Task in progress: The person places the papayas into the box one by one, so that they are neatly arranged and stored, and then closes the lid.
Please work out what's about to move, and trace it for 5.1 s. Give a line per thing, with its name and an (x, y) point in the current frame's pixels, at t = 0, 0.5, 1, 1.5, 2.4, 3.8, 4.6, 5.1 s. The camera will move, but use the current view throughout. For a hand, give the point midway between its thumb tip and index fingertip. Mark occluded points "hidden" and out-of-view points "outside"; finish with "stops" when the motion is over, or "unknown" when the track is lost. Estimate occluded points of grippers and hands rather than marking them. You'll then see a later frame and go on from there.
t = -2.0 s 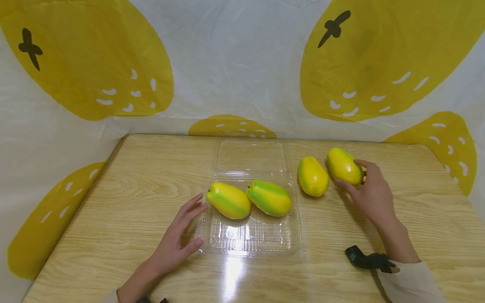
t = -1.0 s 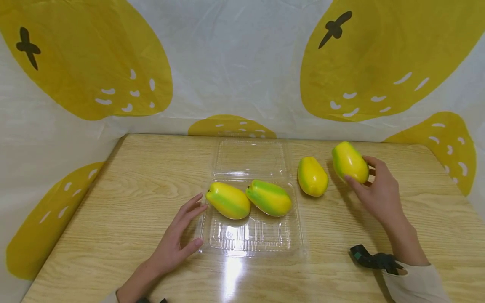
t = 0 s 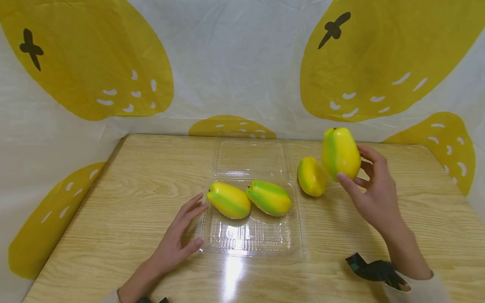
yellow-green papaya: (341, 154) (321, 157) (294, 170) (264, 187) (236, 208) (222, 227) stops
right hand: (354, 164) (337, 170) (309, 180) (279, 195) (251, 217) (233, 232) stops

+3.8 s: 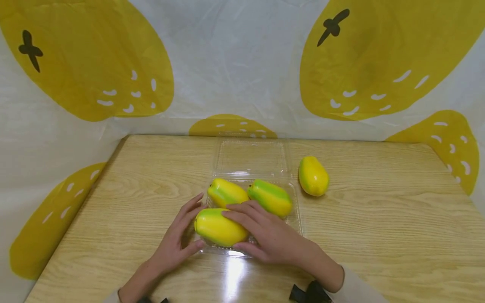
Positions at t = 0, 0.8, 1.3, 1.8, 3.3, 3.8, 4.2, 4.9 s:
right hand: (233, 232) (234, 230) (234, 230) (234, 229) (270, 202) (273, 202) (273, 197) (275, 196)

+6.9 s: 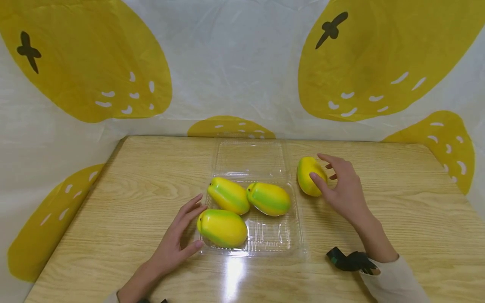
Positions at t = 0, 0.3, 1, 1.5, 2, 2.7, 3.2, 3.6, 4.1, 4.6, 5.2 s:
yellow-green papaya: (311, 176) (311, 177) (309, 177) (309, 177) (313, 171) (303, 177) (297, 184) (288, 197) (274, 215) (270, 224) (268, 227)
right hand: (320, 168) (322, 169) (317, 175) (317, 175) (322, 172) (315, 180) (309, 189) (301, 202) (285, 222) (280, 231) (279, 233)

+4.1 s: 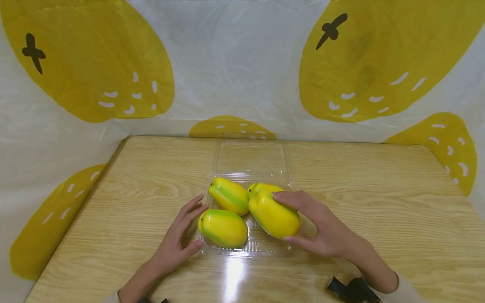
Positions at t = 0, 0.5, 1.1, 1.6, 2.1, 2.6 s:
yellow-green papaya: (274, 214) (270, 223) (268, 226) (266, 230) stops
left hand: (210, 224) (209, 225) (210, 225) (209, 226) (210, 225) (195, 207)
right hand: (286, 221) (280, 230) (280, 233) (278, 232) (278, 232) (294, 199)

